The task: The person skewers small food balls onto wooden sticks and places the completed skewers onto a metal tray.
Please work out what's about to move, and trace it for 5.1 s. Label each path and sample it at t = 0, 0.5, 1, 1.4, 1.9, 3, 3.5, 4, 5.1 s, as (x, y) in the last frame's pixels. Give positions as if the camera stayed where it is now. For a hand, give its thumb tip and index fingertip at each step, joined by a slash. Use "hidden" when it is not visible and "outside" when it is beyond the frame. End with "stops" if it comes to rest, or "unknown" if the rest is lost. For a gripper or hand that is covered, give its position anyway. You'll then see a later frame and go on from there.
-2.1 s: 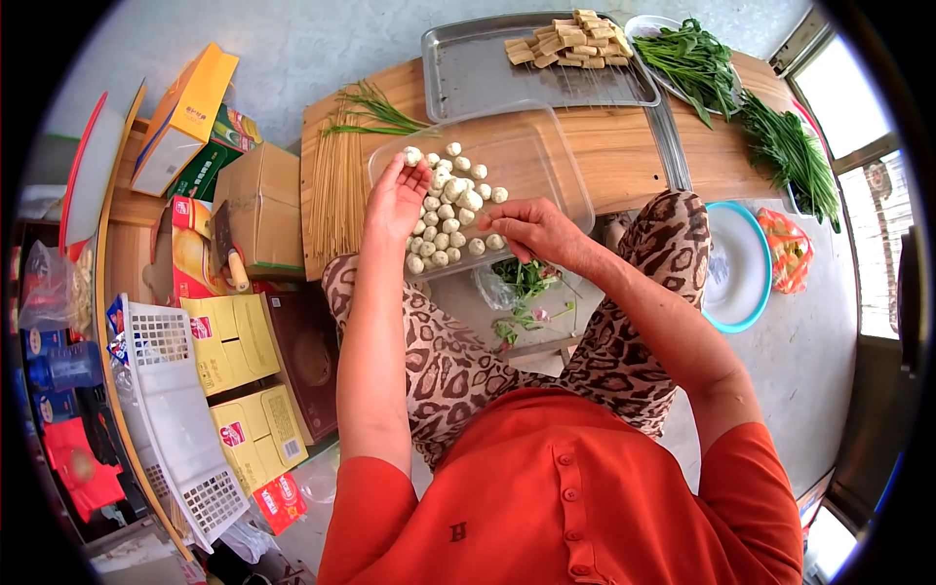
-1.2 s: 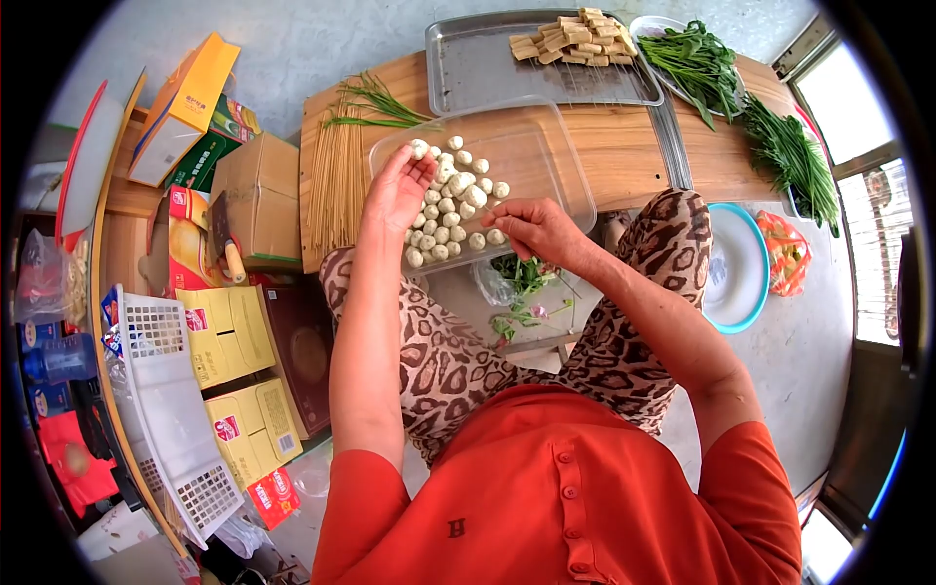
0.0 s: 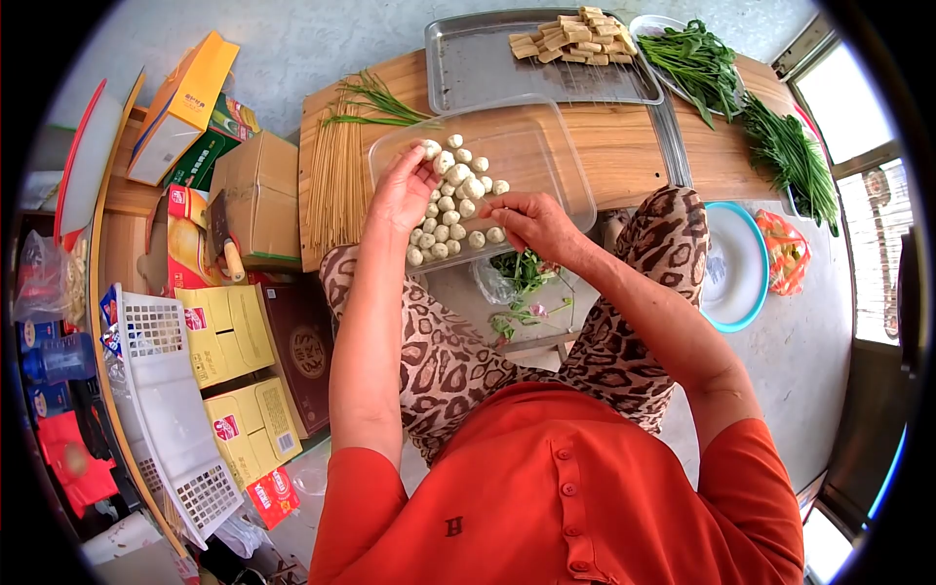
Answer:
skewer with white food balls: (464, 178) (464, 179) (465, 179) (466, 169) (459, 170) (423, 161) (470, 61) (479, 46) (486, 51)
small white food ball: (430, 149) (431, 148) (433, 147) (436, 139) (433, 138) (396, 138) (461, 47) (476, 34) (486, 36)
left hand: (418, 149)/(423, 145) (420, 147)/(424, 143) (421, 149)/(424, 142) (423, 144)/(435, 143) (442, 151)/(450, 139) (394, 153)/(397, 147) (413, 158)/(414, 147) (427, 147)/(431, 137) (461, 166)/(463, 157)
right hand: (497, 213)/(486, 218) (496, 214)/(487, 220) (496, 214)/(488, 220) (496, 204)/(483, 211) (487, 207)/(477, 208) (499, 226)/(490, 227) (496, 107)/(494, 111) (487, 79)/(487, 84) (690, 186)/(690, 183)

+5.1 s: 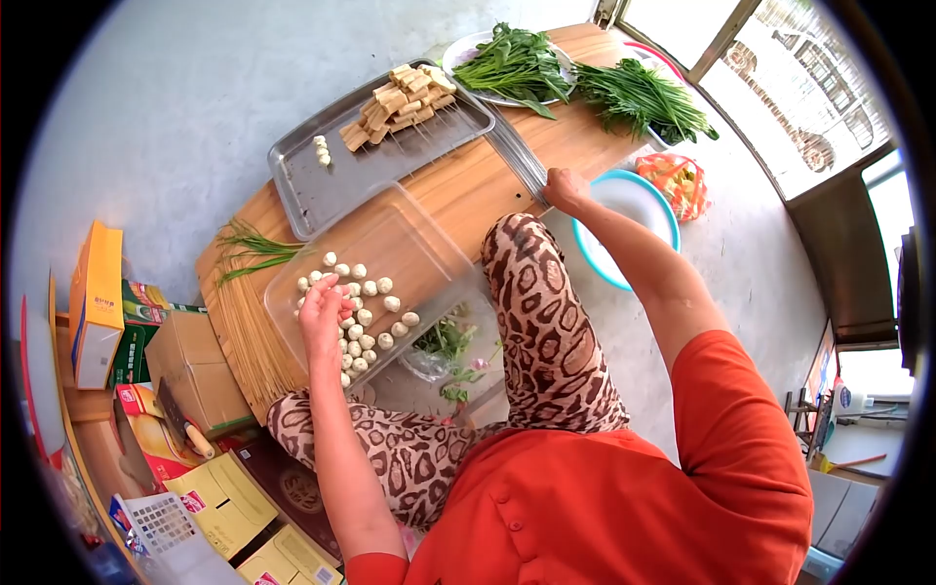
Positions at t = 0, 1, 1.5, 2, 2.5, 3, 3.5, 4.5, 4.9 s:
thin skewer: hidden (517, 193) (389, 373) (365, 316) (370, 302) (356, 318) stops
left hand: (337, 289)/(336, 278) (307, 293)/(314, 281) (281, 313)/(285, 303) (328, 300)/(333, 290) (368, 321)/(366, 313) (316, 294)/(318, 287) stops
right hand: (551, 188)/(552, 185) (526, 192)/(532, 204) (414, 380)/(426, 388) (380, 319)/(380, 325) (383, 306)/(382, 315) (382, 328)/(381, 340) (382, 335)/(380, 346) stops

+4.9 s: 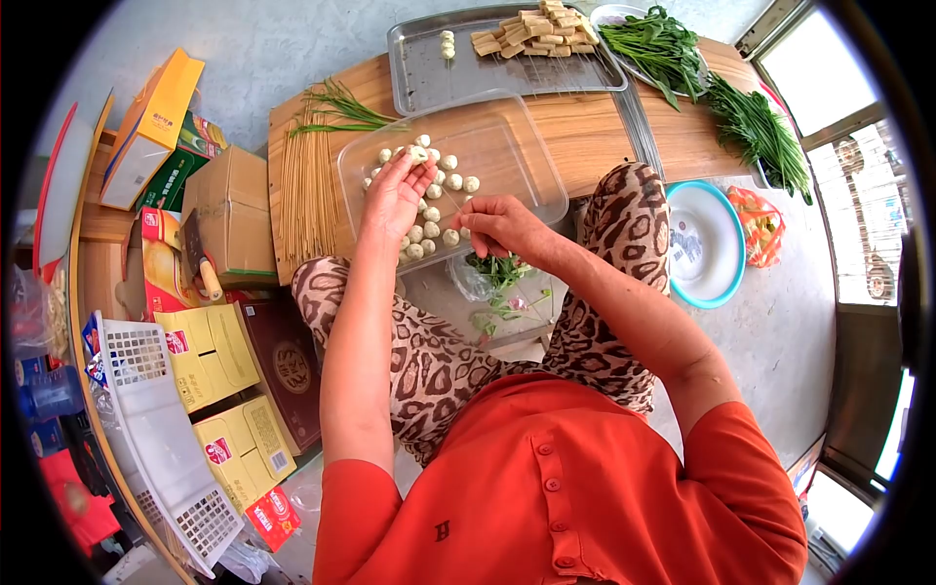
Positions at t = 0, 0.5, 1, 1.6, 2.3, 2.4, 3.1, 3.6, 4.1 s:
thin skewer: (442, 192) (442, 191) (445, 189) (463, 181) (478, 172) (472, 180) (442, 198) (443, 197) hidden
small white food ball: (417, 154) (420, 153) (424, 153) (460, 172) (477, 160) (468, 168) (451, 197) (452, 196) hidden
small white food ball: hidden hidden hidden hidden hidden (437, 189) (401, 155) stops
left hand: (406, 156)/(414, 152) (409, 155)/(418, 147) (411, 154)/(421, 150) (443, 170)/(452, 164) (436, 215)/(434, 202) (439, 197)/(436, 184) (389, 155)/(397, 156) stops
right hand: (465, 219)/(459, 233) (464, 215)/(456, 227) (463, 211)/(453, 224) (467, 190)/(456, 201) (481, 186)/(467, 190) (479, 193)/(467, 201) (470, 219)/(460, 232) (469, 219)/(458, 231) unknown

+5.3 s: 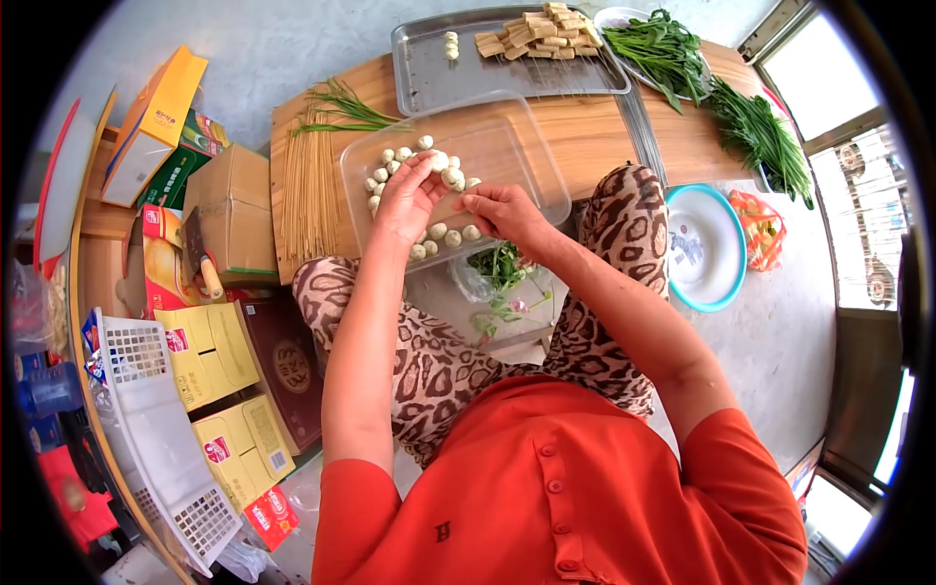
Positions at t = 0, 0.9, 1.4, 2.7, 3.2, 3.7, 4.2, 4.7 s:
thin skewer: (456, 183) (461, 175) (442, 187) (439, 188) (441, 188) (439, 184) (435, 180) (423, 191)
small white food ball: (453, 178) (457, 167) (443, 185) (442, 189) (442, 189) (441, 185) (435, 177) (423, 191)
small white food ball: (437, 161) (444, 154) (428, 172) (426, 177) (426, 175) (424, 171) (420, 165) (408, 177)
left hand: (428, 161)/(433, 155) (428, 208)/(427, 198) (389, 157)/(390, 155) (385, 153)/(395, 151) (390, 153)/(401, 149) (394, 151)/(407, 146) (384, 149)/(413, 144) (384, 156)/(407, 154)
right hand: (468, 199)/(457, 210) (477, 201)/(469, 209) (473, 213)/(466, 225) (471, 218)/(461, 228) (469, 218)/(462, 229) (466, 215)/(461, 225) (459, 210)/(453, 220) (447, 221)/(443, 229)

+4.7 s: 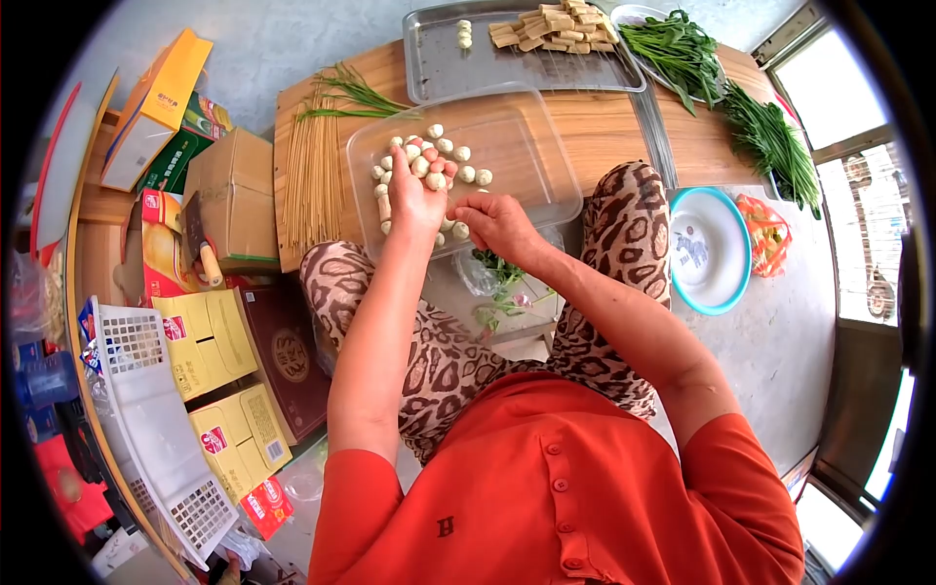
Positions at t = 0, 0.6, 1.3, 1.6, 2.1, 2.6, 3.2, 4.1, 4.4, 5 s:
thin skewer: (434, 181) (443, 185) (478, 146) (481, 153) (447, 180) (446, 180) (447, 178) (448, 179) (450, 176) (436, 177)
small white food ball: (434, 181) (444, 185) (483, 155) (487, 163) (467, 194) (465, 193) (466, 192) (466, 191) (466, 188) (447, 191)
small white food ball: (420, 167) (428, 170) (473, 140) (474, 147) (449, 180) (447, 181) (449, 178) (448, 179) (449, 175) (433, 175)
small white food ball: (411, 152) (419, 155) (462, 125) (463, 133) (437, 168) (436, 168) (436, 168) (435, 167) (436, 163) (420, 162)
small white food ball: hidden hidden hidden (449, 173) (402, 148) (404, 146) (407, 147) (414, 146) (421, 148) (410, 146)
left hand: (395, 144)/(419, 143) (403, 146)/(428, 147) (451, 217)/(450, 212) (450, 185)/(450, 174) (391, 149)/(398, 149) (392, 146)/(400, 145) (394, 148)/(399, 142) (401, 149)/(401, 142) (410, 150)/(408, 142) (397, 142)/(421, 133)
right hand: (460, 213)/(454, 221) (460, 207)/(456, 217) (495, 176)/(484, 189) (501, 186)/(492, 198) (486, 212)/(477, 226) (485, 215)/(477, 229) (486, 214)/(477, 227) (484, 213)/(476, 227) (481, 211)/(474, 223) (465, 214)/(459, 221)

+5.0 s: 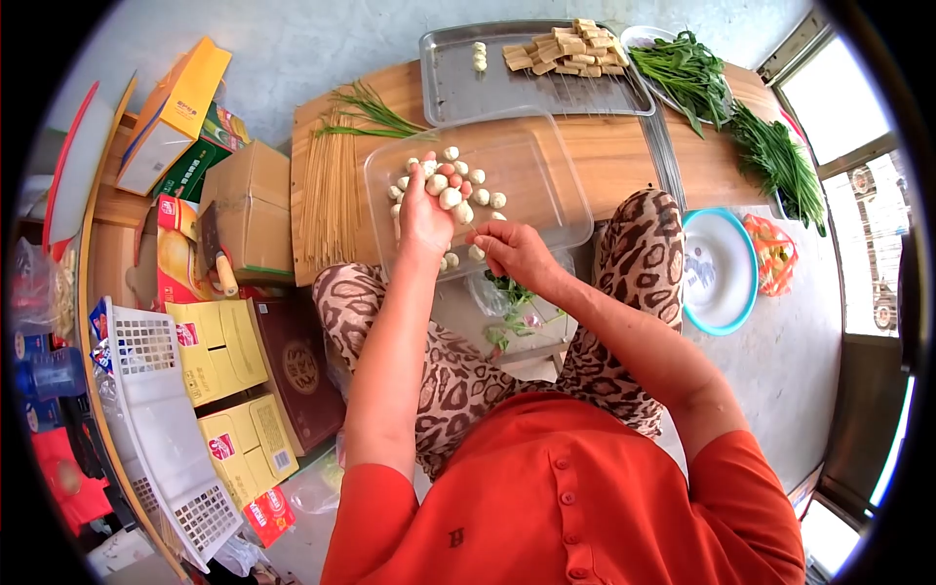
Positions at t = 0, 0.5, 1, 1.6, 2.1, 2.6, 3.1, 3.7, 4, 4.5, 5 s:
thin skewer: (452, 200) (462, 192) (468, 196) (464, 197) (452, 200) (449, 195) (424, 195) (478, 63) (485, 50) (485, 48) (512, 58)
small white food ball: (462, 214) (467, 200) (475, 204) (472, 207) (465, 214) (462, 211) (432, 201) (483, 67) (488, 54) (484, 53) (510, 62)
small white food ball: (449, 197) (456, 186) (463, 190) (460, 193) (450, 198) (448, 194) (416, 187) (473, 58) (482, 47) (484, 45) (512, 54)
small white food ball: (436, 184) (444, 172) (447, 170) (443, 174) (433, 180) (430, 176) (400, 174) (467, 50) (479, 42) (484, 37) (514, 45)
small white food ball: (427, 168) (434, 159) (439, 155) (430, 156) (422, 161) (420, 158) (384, 166) (460, 43) (476, 37) (483, 31) (515, 40)
left hand: (414, 165)/(437, 156) (451, 170)/(449, 158) (457, 171)/(460, 161) (433, 166)/(453, 159) (410, 159)/(430, 152) (411, 159)/(431, 147) (369, 170)/(384, 164) (393, 164)/(401, 153) (407, 152)/(419, 143) (417, 148)/(431, 140) (438, 163)/(450, 157)
right hand: (479, 237)/(473, 243) (482, 227)/(477, 236) (484, 222)/(478, 232) (480, 225)/(474, 233) (476, 231)/(473, 240) (475, 230)/(474, 238) (486, 244)/(480, 242) (511, 107)/(510, 111) (507, 86)/(507, 91) (510, 82)/(511, 81) (675, 178)/(676, 181)

